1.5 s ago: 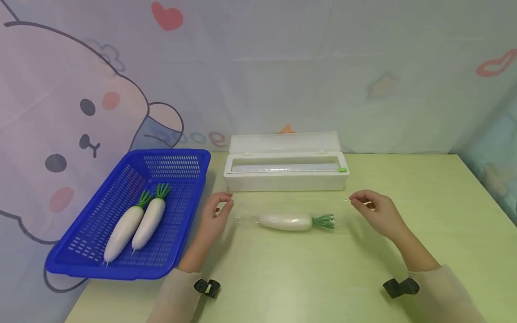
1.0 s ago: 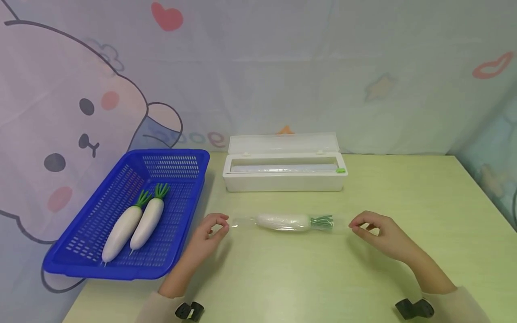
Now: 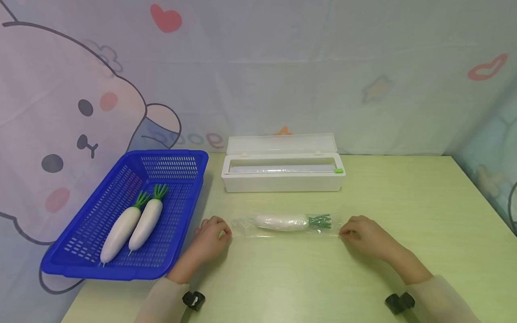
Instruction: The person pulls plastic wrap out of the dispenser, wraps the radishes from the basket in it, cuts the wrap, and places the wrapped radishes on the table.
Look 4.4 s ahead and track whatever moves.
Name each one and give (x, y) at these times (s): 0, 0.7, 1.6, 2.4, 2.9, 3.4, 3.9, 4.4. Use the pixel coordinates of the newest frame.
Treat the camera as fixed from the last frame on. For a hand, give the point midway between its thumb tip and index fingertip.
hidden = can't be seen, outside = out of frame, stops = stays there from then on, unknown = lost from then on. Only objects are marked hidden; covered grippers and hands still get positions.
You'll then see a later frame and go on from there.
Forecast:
white radish with green top: (288, 223) (288, 222) (288, 218) (288, 195) (275, 229) (307, 216) (371, 198) (390, 195)
clear plastic wrap sheet: (286, 228) (286, 225) (288, 220) (289, 195) (276, 230) (308, 217) (372, 198) (392, 195)
left hand: (231, 232) (231, 219) (252, 217) (247, 185) (251, 188) (263, 203) (322, 192) (344, 190)
right hand: (334, 232) (334, 226) (322, 222) (330, 204) (295, 273) (350, 222) (407, 194) (420, 191)

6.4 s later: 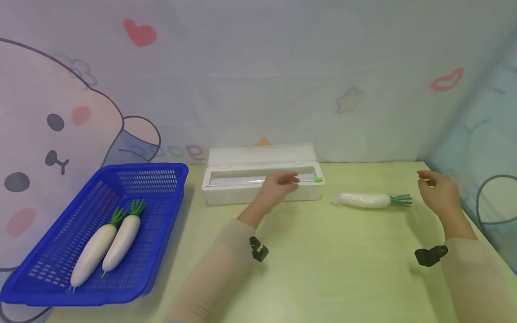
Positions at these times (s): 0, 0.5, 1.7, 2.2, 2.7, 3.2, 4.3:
clear plastic wrap sheet: hidden hidden (264, 179) (264, 178) (264, 176) (264, 172) (264, 167)
left hand: (294, 179) (240, 156) (220, 179) (219, 173) (217, 168) (216, 163) (212, 152)
right hand: (407, 173) (344, 148) (302, 177) (301, 168) (301, 162) (301, 157) (302, 146)

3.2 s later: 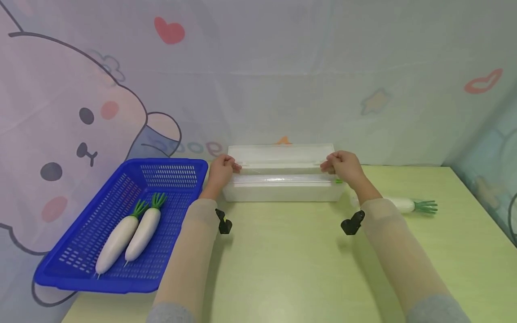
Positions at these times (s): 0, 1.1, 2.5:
clear plastic wrap sheet: (282, 171) (282, 167) (281, 154)
left hand: (234, 161) (231, 150) (226, 133)
right hand: (321, 158) (324, 147) (326, 130)

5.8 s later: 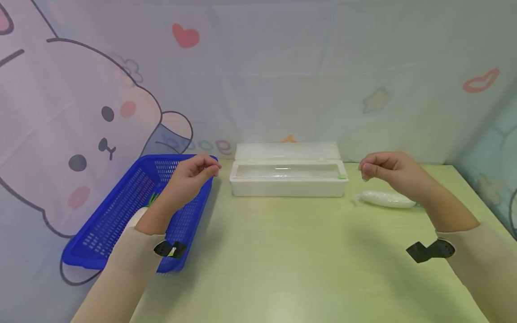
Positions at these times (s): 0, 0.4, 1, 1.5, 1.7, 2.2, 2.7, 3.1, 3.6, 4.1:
clear plastic wrap sheet: hidden (289, 198) (289, 220) (288, 219) (288, 220) (288, 223) stops

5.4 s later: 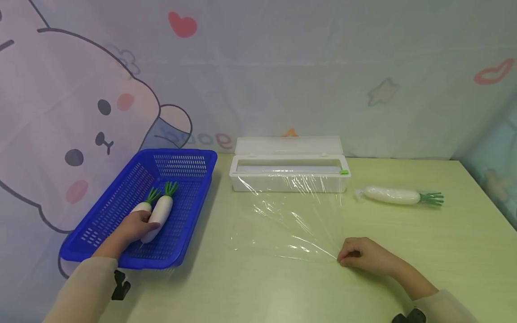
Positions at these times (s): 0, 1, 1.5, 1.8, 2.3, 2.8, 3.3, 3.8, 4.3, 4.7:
white radish with green top: (159, 215) (179, 184) (239, 186) (280, 200) (294, 212) (294, 221) (293, 226) (292, 224) (290, 223) (289, 221)
clear plastic wrap sheet: (288, 219) (287, 219) (289, 220) (292, 222) (291, 228) (289, 234) (288, 212) stops
left hand: (161, 219) (176, 189) (226, 196) (259, 206) (274, 213) (274, 216) (273, 219) (274, 220) (262, 219) (239, 249)

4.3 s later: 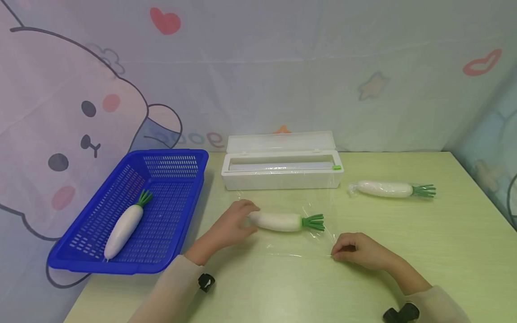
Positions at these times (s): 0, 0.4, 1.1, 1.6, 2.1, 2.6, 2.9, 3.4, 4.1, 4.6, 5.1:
white radish with green top: (284, 222) (283, 220) (283, 220) (283, 220) (283, 220) (283, 220) (283, 220) (283, 220) (283, 220) (280, 219) (282, 211)
clear plastic wrap sheet: (283, 209) (283, 211) (283, 209) (282, 206) (283, 204) (283, 204) (282, 203) (283, 204) (283, 203) (282, 201) (282, 194)
left hand: (256, 218) (234, 249) (227, 232) (228, 220) (232, 207) (234, 206) (234, 211) (235, 205) (260, 216) (260, 218) (263, 212)
right hand: (328, 251) (328, 251) (329, 245) (329, 231) (327, 213) (324, 210) (324, 213) (329, 212) (301, 214) (291, 217) (290, 209)

